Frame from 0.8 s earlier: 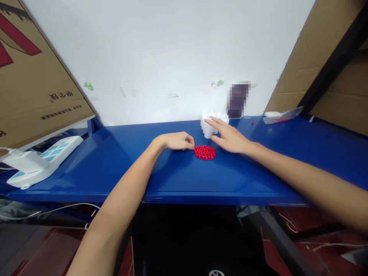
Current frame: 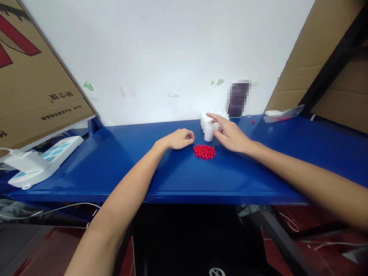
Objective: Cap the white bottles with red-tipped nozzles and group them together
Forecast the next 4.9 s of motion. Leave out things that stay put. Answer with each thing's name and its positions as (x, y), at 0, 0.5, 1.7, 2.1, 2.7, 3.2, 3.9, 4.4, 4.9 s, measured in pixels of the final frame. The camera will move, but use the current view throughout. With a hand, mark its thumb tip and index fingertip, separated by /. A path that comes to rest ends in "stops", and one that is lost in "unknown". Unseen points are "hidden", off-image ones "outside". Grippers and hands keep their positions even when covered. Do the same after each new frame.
stack of white nozzle caps: (209, 133) (210, 135) (216, 138) (216, 133) stops
left hand: (191, 143)/(193, 145) (198, 139)/(199, 142) (203, 141)/(210, 146) (209, 143)/(214, 149) (206, 143)/(209, 146) (207, 145)/(209, 147) (209, 151)/(215, 152) (210, 152)/(215, 154) (212, 154)/(214, 153)
right hand: (216, 132)/(206, 115) (212, 129)/(213, 116) (211, 130)/(206, 130) (213, 132)/(210, 134) (212, 134)/(211, 137) (214, 136)/(213, 142) stops

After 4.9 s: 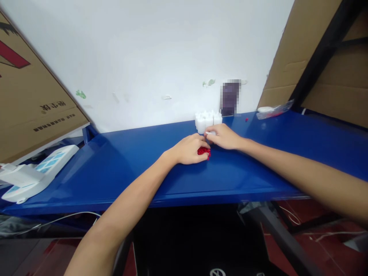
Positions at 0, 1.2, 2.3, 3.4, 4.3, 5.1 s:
left hand: (207, 155)/(210, 154) (212, 156)/(212, 154) (216, 158)/(214, 158) (216, 161)/(214, 159) (217, 162)/(212, 161) (193, 125)/(192, 133)

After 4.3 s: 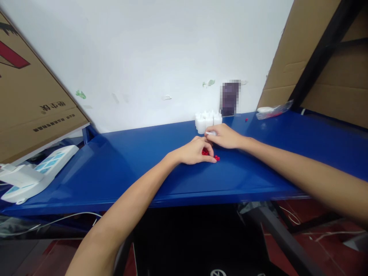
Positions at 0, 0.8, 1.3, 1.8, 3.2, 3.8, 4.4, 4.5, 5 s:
white nozzle cap: hidden (209, 132) (207, 134) (208, 133) (209, 136) (185, 137) (181, 140) stops
left hand: (217, 162)/(212, 161) (193, 125)/(193, 134) (202, 129)/(200, 135) (205, 133)/(210, 132) (205, 139)/(213, 142) (188, 130)/(180, 138) (224, 153)/(215, 148) (227, 159)/(217, 150) (226, 162)/(216, 156)
right hand: (208, 137)/(206, 141) (209, 135)/(205, 138) (207, 137)/(204, 141) (205, 134)/(208, 142) (205, 137)/(210, 145) (204, 130)/(211, 141) (211, 124)/(218, 134) (210, 126)/(219, 135) (208, 130)/(211, 137)

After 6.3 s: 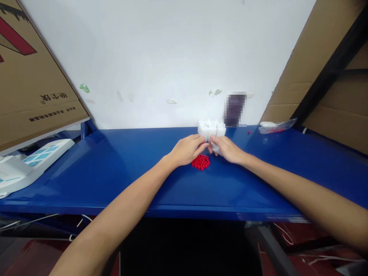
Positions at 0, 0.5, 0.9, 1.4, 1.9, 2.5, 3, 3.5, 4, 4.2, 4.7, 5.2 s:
white nozzle cap: (211, 143) hidden hidden hidden (191, 132) (184, 136) (183, 143) stops
left hand: (207, 145)/(203, 149) (210, 147)/(207, 151) (211, 151)/(209, 152) (211, 151)/(207, 154) (189, 129)/(181, 140) (185, 132)/(172, 138) (188, 135)/(175, 143) (182, 126)/(176, 134) (178, 127)/(175, 131) (179, 129)/(176, 132) (181, 126)/(178, 130) (204, 138)/(208, 137)
right hand: (210, 134)/(211, 153) (206, 141)/(212, 154) (209, 149)/(212, 153) (209, 149)/(212, 152) (212, 135)/(215, 146) (210, 138)/(215, 152) (208, 141)/(207, 149) (207, 140)/(204, 145) (206, 142)/(201, 145) (207, 143)/(202, 145) (210, 148)/(204, 147) (210, 148)/(206, 139)

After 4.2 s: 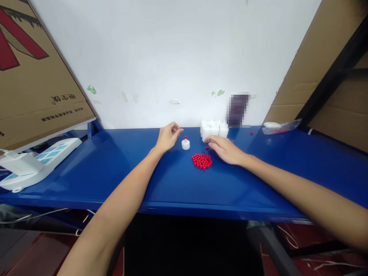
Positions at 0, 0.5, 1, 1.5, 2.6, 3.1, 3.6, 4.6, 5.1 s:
stack of white nozzle caps: hidden hidden (215, 140) hidden hidden hidden (215, 138) (218, 144) (220, 148)
white nozzle cap: hidden hidden (212, 138) hidden (187, 133) (187, 139) hidden hidden hidden
left hand: (182, 129)/(179, 132) (184, 126)/(181, 130) (207, 138)/(210, 137) (208, 144)/(216, 142) (183, 126)/(178, 135) (193, 133)/(181, 140) (196, 135)/(192, 140) (200, 142)/(203, 140) (206, 145)/(211, 142)
right hand: (209, 143)/(204, 144) (212, 147)/(207, 147) (212, 147)/(208, 139) (208, 144)/(203, 132) (211, 141)/(210, 146) (214, 136)/(211, 143) (214, 141)/(208, 140) (211, 148)/(209, 148) (206, 143)/(211, 148)

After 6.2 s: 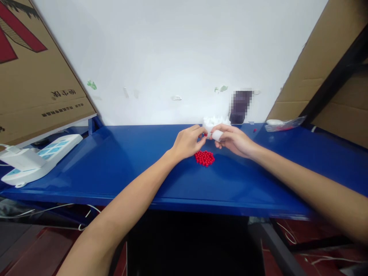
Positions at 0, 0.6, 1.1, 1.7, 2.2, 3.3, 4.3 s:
stack of white nozzle caps: (218, 136) (216, 137) (216, 137) (217, 137) (215, 132) (227, 126) (223, 134)
white nozzle cap: (214, 136) (211, 136) (211, 136) (213, 135) (208, 133) (189, 127) (202, 137)
small red nozzle tip: (205, 135) (205, 137) hidden hidden (202, 131) hidden (197, 139)
left hand: (205, 138)/(206, 137) (207, 139)/(208, 138) (207, 138)/(209, 138) (209, 136)/(211, 137) (204, 133)/(205, 132) (189, 118)/(183, 131) (192, 129)/(193, 129)
right hand: (218, 139)/(214, 133) (218, 140)/(210, 133) (213, 139)/(210, 127) (215, 137)/(216, 126) (212, 132)/(212, 129) (224, 125)/(222, 122) (220, 132)/(222, 138)

